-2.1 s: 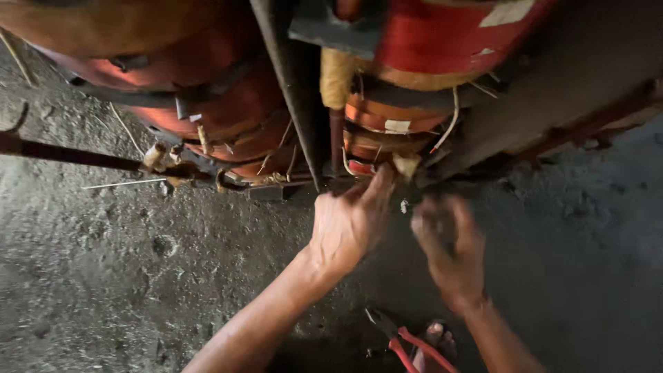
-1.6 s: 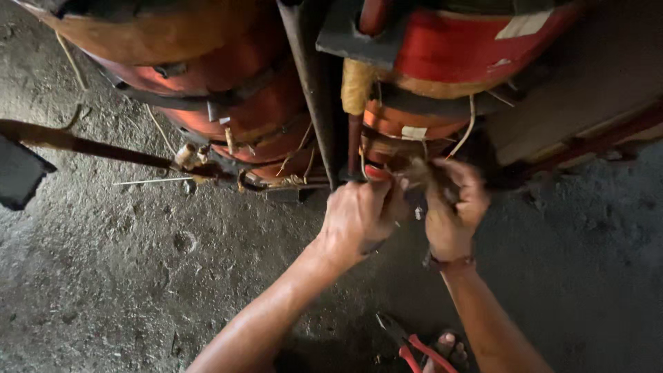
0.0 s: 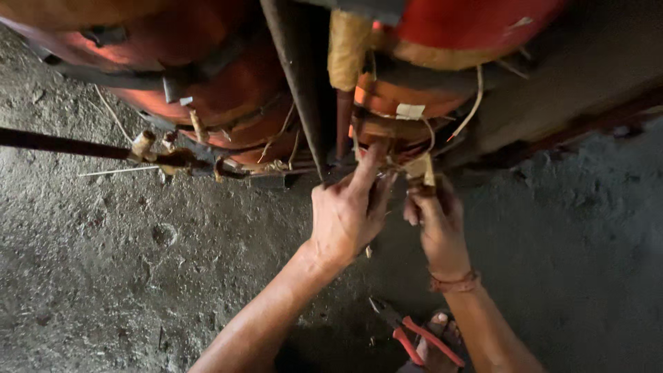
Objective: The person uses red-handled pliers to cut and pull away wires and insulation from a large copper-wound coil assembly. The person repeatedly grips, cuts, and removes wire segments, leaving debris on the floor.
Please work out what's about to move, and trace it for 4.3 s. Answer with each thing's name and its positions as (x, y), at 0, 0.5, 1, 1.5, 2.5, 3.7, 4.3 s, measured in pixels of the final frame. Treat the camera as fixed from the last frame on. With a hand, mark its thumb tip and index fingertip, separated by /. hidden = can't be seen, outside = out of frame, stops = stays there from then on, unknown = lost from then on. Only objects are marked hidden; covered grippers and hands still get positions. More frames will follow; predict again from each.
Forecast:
crumpled yellow insulation scrap: (421, 169) (446, 176) (419, 156) (458, 160) (432, 175) hidden (426, 154)
left hand: (392, 176)/(383, 141) (413, 165)/(401, 158) (401, 204)/(412, 186) (405, 184)/(403, 155) (385, 209)/(392, 183) (403, 181)/(406, 168) (415, 186)/(417, 163)
right hand: (424, 186)/(411, 181) (445, 183)/(443, 194) (433, 179)/(431, 171) (435, 192)/(421, 194) (428, 185)/(429, 174) (401, 189)/(415, 191) (437, 171)/(436, 165)

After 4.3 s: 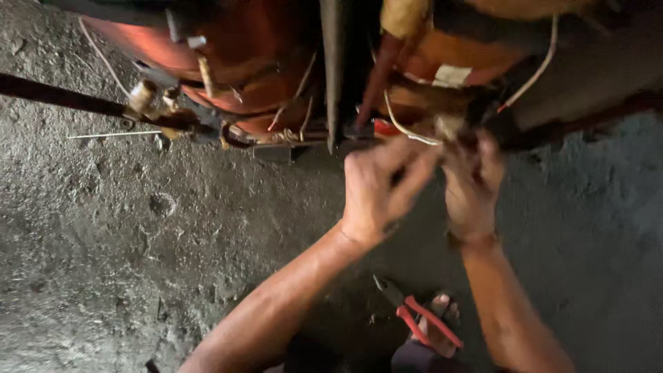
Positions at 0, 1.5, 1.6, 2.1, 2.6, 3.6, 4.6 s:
red-handled pliers: (405, 305) (430, 293) (442, 278) (469, 221) (454, 169) (435, 245) (444, 243)
crumpled yellow insulation scrap: (450, 128) (411, 255) stops
left hand: (440, 162)/(444, 137) (426, 167)/(427, 126) (425, 163)/(409, 124) (426, 134)/(432, 152) (424, 133)/(427, 158) (455, 151)/(449, 146) (458, 137)/(440, 121)
right hand: (456, 148)/(455, 142) (422, 307)/(423, 293) (428, 301)/(426, 294) (451, 230)/(444, 224) (441, 183)/(438, 181) (427, 253)/(419, 257) (429, 273)/(421, 248)

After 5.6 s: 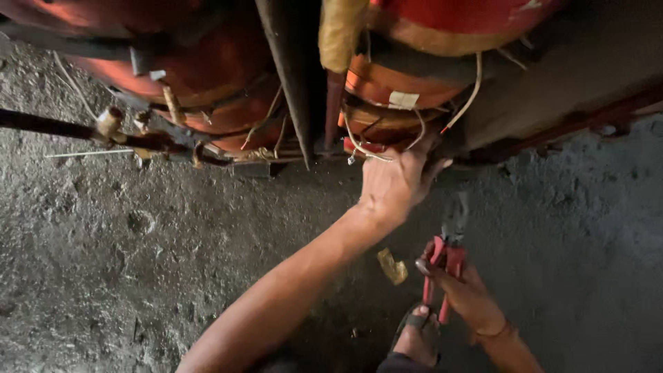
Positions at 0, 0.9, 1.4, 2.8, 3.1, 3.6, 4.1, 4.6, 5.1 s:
red-handled pliers: (450, 245) (480, 205) (483, 160) (495, 157) (498, 159) (492, 161) (456, 221) (453, 201) (421, 223)
paper-wrapped lead wire: hidden (440, 142) (436, 141) (445, 139) (451, 141) (453, 137) (451, 137) stops
left hand: (442, 159)/(431, 133) (420, 160)/(418, 151) (408, 165)/(407, 156) (420, 150)/(424, 136) (429, 158)/(429, 143) (424, 159)/(424, 164) (404, 171)/(395, 169) (421, 164)/(430, 177) (425, 165)/(424, 155)
right hand: (425, 262)/(423, 254) (443, 203)/(448, 195) (433, 153)/(447, 145) (456, 138)/(474, 139) (457, 137)/(465, 139) (460, 143)/(480, 141) (435, 219)/(425, 223) (446, 214)/(436, 210) (406, 237)/(399, 216)

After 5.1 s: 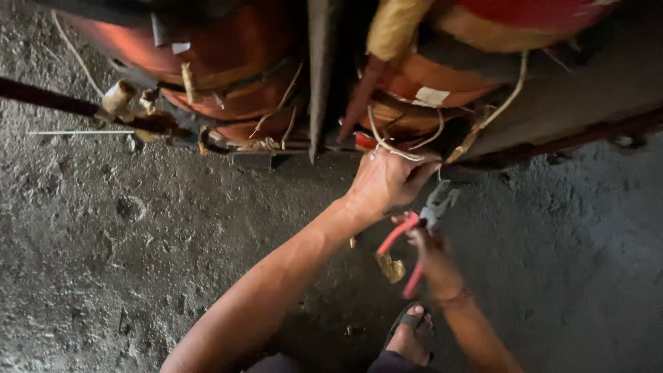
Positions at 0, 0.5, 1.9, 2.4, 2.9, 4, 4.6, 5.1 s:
red-handled pliers: (423, 224) (411, 211) (480, 186) (480, 181) (410, 279) (382, 284) (407, 271) (409, 277)
left hand: (436, 166)/(436, 156) (422, 167)/(428, 158) (416, 185)/(432, 161) (381, 178)/(386, 161) (382, 197)/(379, 152) (392, 183)/(400, 166) (418, 148)/(414, 135) (397, 169)/(396, 157)
right hand: (407, 237)/(401, 215) (400, 204)/(387, 203) (449, 170)/(471, 172) (460, 166)/(467, 167) (388, 274)/(394, 278) (364, 280)/(375, 287) (389, 264)/(389, 270) (396, 274)/(398, 277)

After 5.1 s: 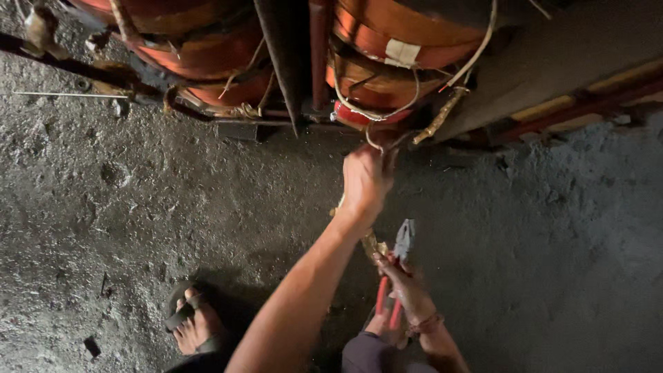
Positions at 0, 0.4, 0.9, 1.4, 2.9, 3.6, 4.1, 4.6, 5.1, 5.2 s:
red-handled pliers: (398, 262) (444, 191) (443, 227) (440, 243) (404, 263) (407, 269) (397, 265) stops
left hand: (391, 150)/(390, 137) (394, 147)/(383, 162) (389, 157)/(382, 133) (399, 140)/(397, 151) (397, 142)/(395, 137) (384, 147)/(402, 156) (393, 151)/(391, 166) (389, 149)/(391, 135) (393, 144)/(393, 137) (394, 147)/(394, 137)
right hand: (385, 258)/(387, 261) (427, 176)/(427, 194) (421, 214)/(419, 232) (421, 235)/(418, 239) (390, 252)/(386, 257) (391, 256)/(391, 264) (382, 255)/(380, 262) (386, 258)/(385, 266) stops

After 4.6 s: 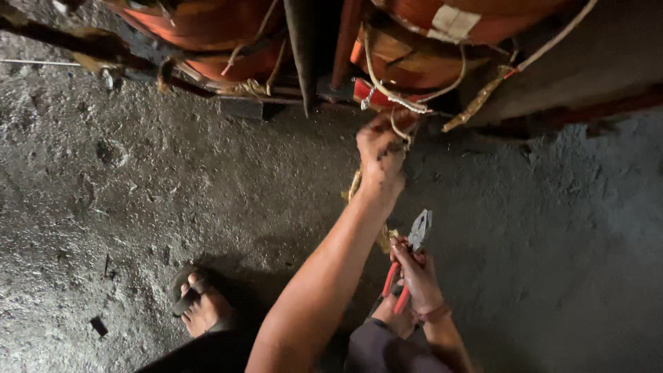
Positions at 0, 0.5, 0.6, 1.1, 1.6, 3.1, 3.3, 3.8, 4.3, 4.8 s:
red-handled pliers: (410, 253) (410, 250) (411, 250) (405, 243) (448, 206) (448, 155) (449, 155) (444, 155) (452, 153) (437, 155)
left hand: (406, 128)/(408, 113) (410, 123)/(410, 116) (411, 127)/(411, 115) (421, 132)/(425, 122) (410, 145)/(420, 114) (417, 132)/(414, 112) (414, 135)/(412, 123) (411, 132)/(409, 127) (419, 141)/(419, 123) (409, 133)/(410, 121)
right hand: (396, 242)/(394, 250) (398, 239)/(397, 248) (398, 241)/(395, 246) (396, 236)/(394, 242) (436, 218)/(428, 210) (445, 171)/(455, 152) (447, 170)/(457, 161) (440, 165)/(448, 167) (447, 172)/(455, 173) (428, 171)/(445, 177)

